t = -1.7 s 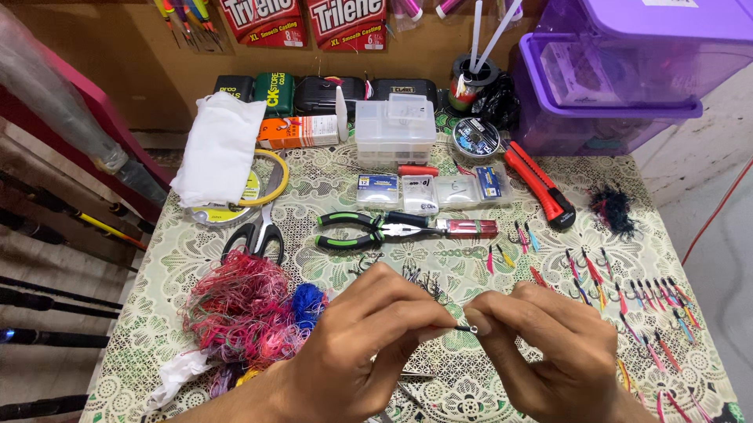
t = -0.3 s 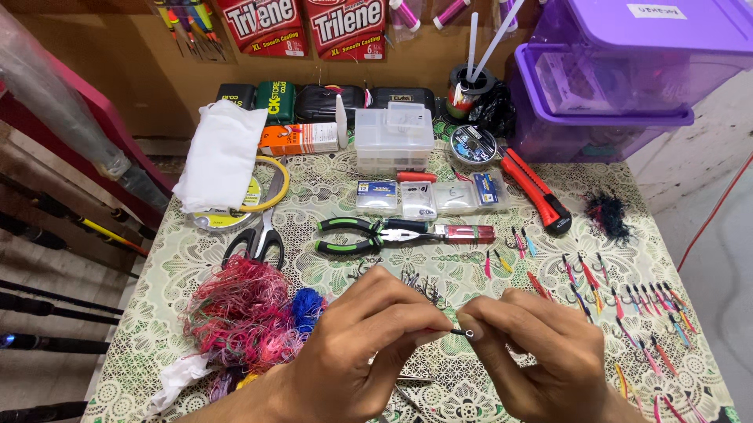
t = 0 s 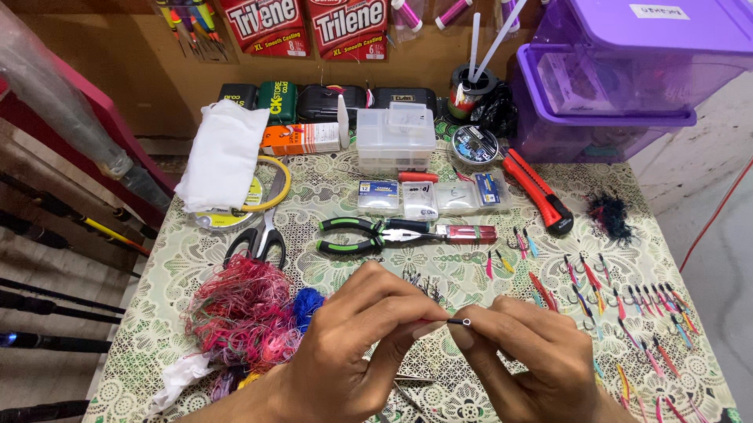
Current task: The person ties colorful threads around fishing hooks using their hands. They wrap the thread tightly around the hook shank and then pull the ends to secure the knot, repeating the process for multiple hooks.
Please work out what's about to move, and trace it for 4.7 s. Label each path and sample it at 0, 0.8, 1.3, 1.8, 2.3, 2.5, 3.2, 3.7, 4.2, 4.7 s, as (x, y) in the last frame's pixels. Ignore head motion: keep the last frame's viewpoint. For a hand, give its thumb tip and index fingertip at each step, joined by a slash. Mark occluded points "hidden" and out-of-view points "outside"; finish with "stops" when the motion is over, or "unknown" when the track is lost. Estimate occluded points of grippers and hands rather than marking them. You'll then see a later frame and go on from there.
fishing hook with red and yellow threads: (454, 321) (461, 332) (461, 338) (451, 317) (465, 342) (465, 345) (453, 324) (459, 329) (463, 350) (452, 315)
left hand: (426, 320)/(445, 313) (428, 328)/(447, 325) (424, 327)/(447, 326) (417, 319)/(437, 311) (421, 346)/(452, 333) (422, 348)/(452, 335) (414, 322)/(438, 318) (416, 331)/(443, 323) (424, 334)/(452, 337) (420, 314)/(435, 310)
right hand: (453, 330)/(458, 322) (476, 320)/(481, 330) (470, 320)/(469, 324) (456, 333)/(461, 339) (478, 323)/(486, 332) (476, 323)/(484, 329) (456, 333)/(470, 337) (477, 334)/(484, 347) (473, 324)/(481, 333) (470, 324)/(449, 302)

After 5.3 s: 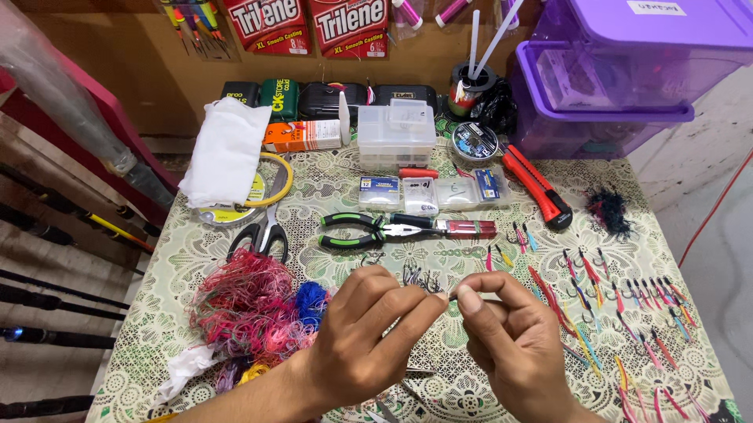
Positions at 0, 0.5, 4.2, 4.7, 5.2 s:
fishing hook with red and yellow threads: (452, 297) (446, 313) (461, 351) (462, 355) (467, 354)
left hand: (413, 320)/(443, 301) (422, 306)/(420, 274) unknown
right hand: (467, 299)/(460, 298) (479, 300)/(469, 296) (488, 341)/(481, 338) (490, 347)/(482, 341) (494, 346)/(486, 340)

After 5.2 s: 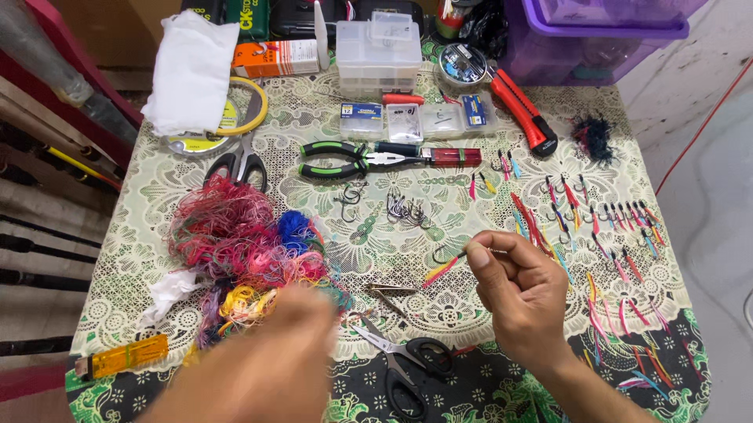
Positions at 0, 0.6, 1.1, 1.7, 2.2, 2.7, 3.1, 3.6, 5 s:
fishing hook with red and yellow threads: (447, 263) (425, 295) (411, 297) (401, 287) (401, 288) (408, 294) (414, 312) stops
left hand: (287, 369)/(291, 341) (411, 284)/(412, 308) (398, 286)/(400, 305) (384, 275)/(386, 302) (382, 277)/(390, 292) (391, 290)/(390, 296) (400, 306)/(401, 312) (390, 310)/(397, 314) (396, 313)/(396, 313)
right hand: (474, 254)/(466, 251) (449, 286)/(445, 280) (437, 294)/(426, 280) (423, 299)/(419, 288) (419, 302)/(419, 295) (422, 314)/(425, 316) (432, 302)/(430, 300) (428, 299)/(423, 303) (429, 303)/(430, 300)

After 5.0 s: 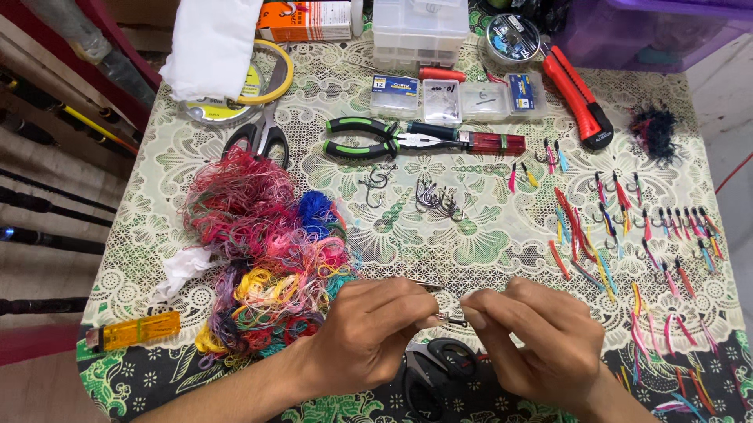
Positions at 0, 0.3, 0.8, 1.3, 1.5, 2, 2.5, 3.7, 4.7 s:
fishing hook with red and yellow threads: (451, 320) (447, 321) (442, 310) (437, 300) (441, 303) (450, 319) (444, 314) (447, 312) (442, 308)
left hand: (432, 315)/(433, 315) (423, 312)/(430, 315) (417, 311)/(418, 310) (419, 300)/(415, 300) (425, 303)/(422, 304) (430, 313)/(430, 313) (424, 315)/(425, 311) (427, 306)/(428, 312) (422, 306)/(418, 307)
right hand: (470, 307)/(471, 303) (464, 306)/(461, 305) (451, 315)/(446, 309) (448, 324)/(450, 326) (461, 323)/(466, 325) (465, 307)/(464, 298) (460, 305)/(454, 303) (468, 310)/(469, 313) (448, 310)/(444, 305)

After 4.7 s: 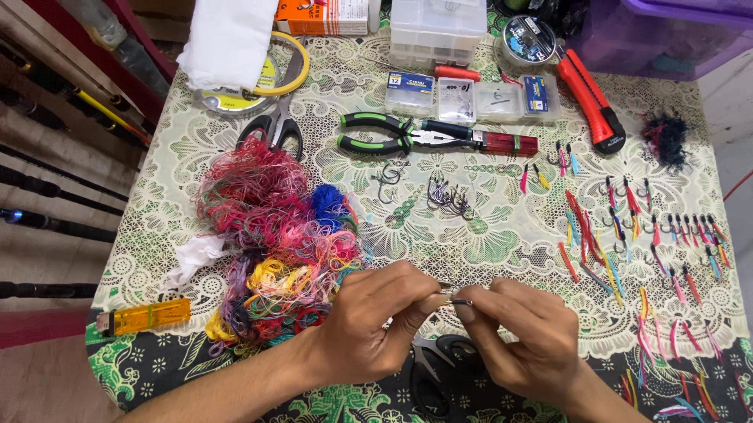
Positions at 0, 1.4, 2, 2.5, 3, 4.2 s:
right hand: (462, 305)/(458, 300) (480, 298)/(478, 293) (471, 302)/(467, 296) (457, 314)/(459, 311) (480, 306)/(480, 300) (460, 315)/(462, 311)

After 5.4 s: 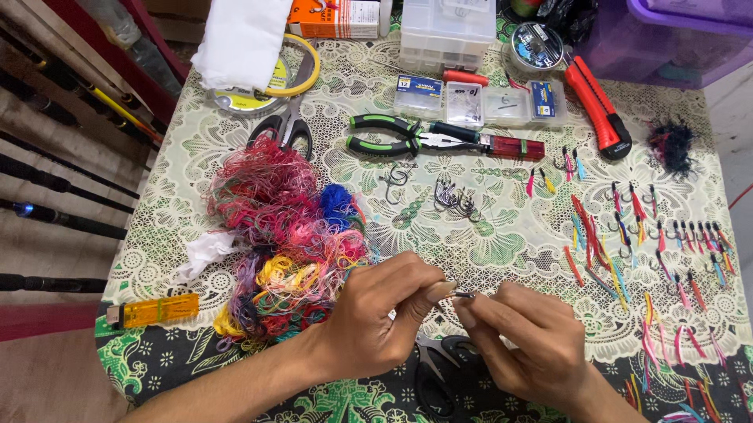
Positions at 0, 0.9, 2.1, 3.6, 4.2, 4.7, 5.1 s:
fishing hook with red and yellow threads: (460, 294) (472, 316) (465, 300) (466, 305) (469, 307) (475, 322) (469, 307)
left hand: (443, 290)/(441, 293) (456, 305)/(453, 308) (448, 296)/(444, 299) (448, 302)/(445, 302) (451, 300)/(448, 306) (458, 313)/(454, 316) (450, 304)/(446, 307)
right hand: (462, 310)/(465, 308) (488, 303)/(485, 300) (463, 316)/(466, 313) (465, 315)/(466, 306) (484, 322)/(485, 324) (487, 307)/(486, 304) (475, 310)/(474, 305)

